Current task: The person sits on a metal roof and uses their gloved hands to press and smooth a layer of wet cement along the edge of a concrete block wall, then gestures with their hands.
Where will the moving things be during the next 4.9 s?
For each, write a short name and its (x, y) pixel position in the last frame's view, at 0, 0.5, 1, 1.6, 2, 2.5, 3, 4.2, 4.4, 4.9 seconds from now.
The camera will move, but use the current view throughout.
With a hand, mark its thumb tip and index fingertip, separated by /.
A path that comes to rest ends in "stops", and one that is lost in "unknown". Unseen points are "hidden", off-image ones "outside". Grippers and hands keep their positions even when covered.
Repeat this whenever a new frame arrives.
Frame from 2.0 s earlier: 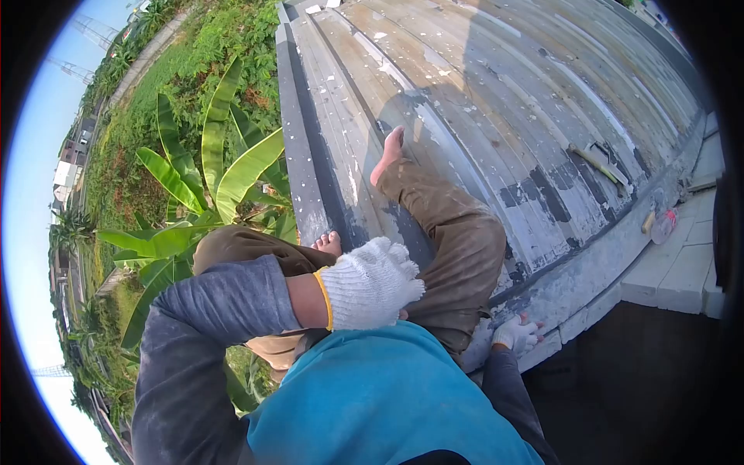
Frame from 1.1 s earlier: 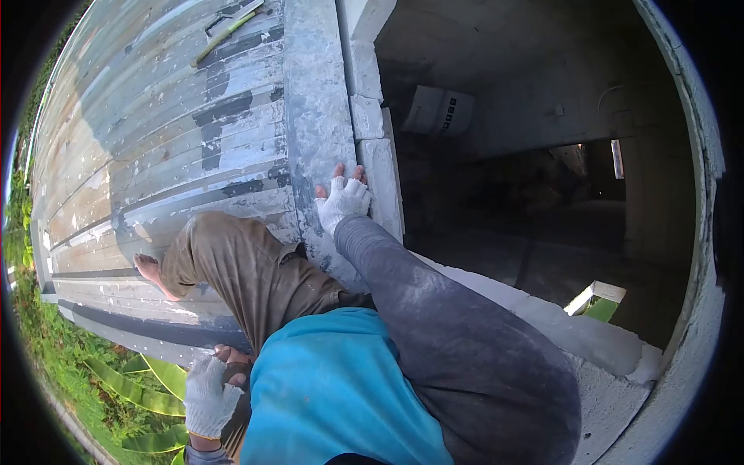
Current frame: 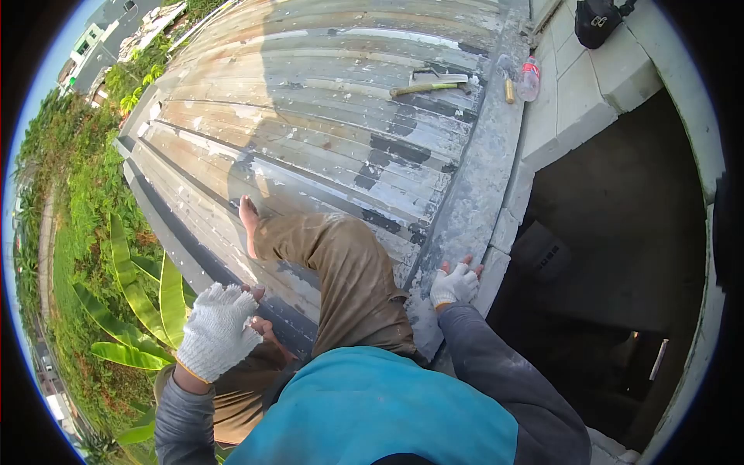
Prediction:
left hand: (263, 328)/(256, 290) (250, 334)/(242, 303) (251, 335)/(237, 300) (255, 333)/(244, 295) stops

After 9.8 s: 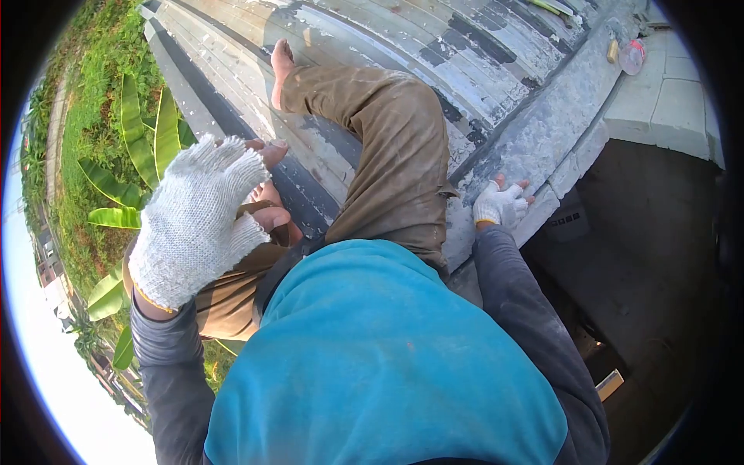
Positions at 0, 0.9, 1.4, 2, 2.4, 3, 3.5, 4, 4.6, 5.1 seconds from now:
left hand: (261, 208)/(274, 142) (192, 187)/(168, 113) (160, 168)/(165, 118) (211, 184)/(213, 118) (212, 179)/(217, 118) (221, 187)/(223, 120) (224, 188)/(229, 121) (228, 192)/(235, 122) stops

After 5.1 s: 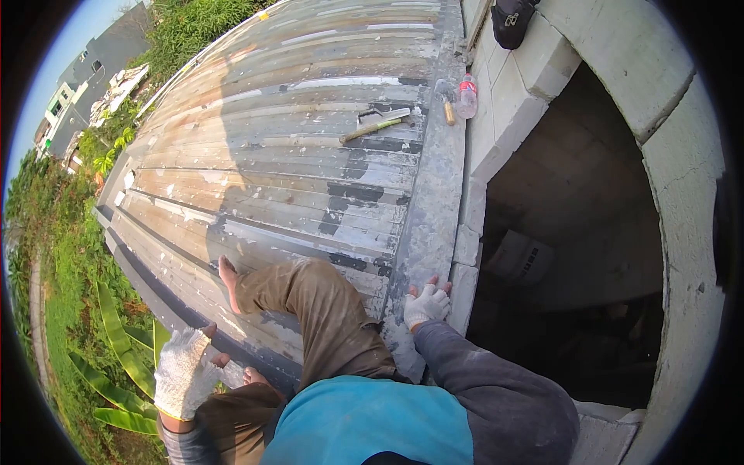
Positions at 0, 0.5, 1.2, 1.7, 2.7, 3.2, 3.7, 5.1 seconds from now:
left hand: (219, 362)/(211, 327) (218, 364)/(209, 328) (219, 363)/(205, 329) (216, 364)/(202, 329) (219, 365)/(201, 331) (221, 369)/(202, 337) (221, 368)/(201, 338) (229, 375)/(204, 331)

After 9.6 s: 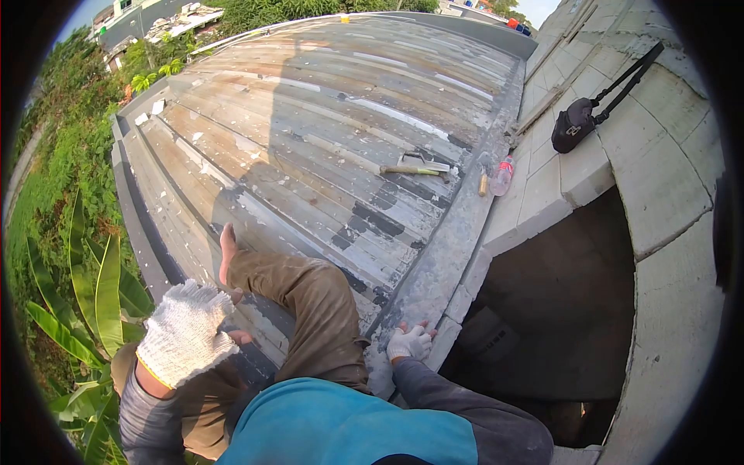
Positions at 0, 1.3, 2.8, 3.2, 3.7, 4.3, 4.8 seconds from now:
left hand: (244, 344)/(234, 295) (244, 343)/(234, 296) (239, 338)/(241, 293) (243, 319)/(250, 291) (258, 321)/(234, 297) (226, 294)/(211, 265) (201, 299)/(178, 262)

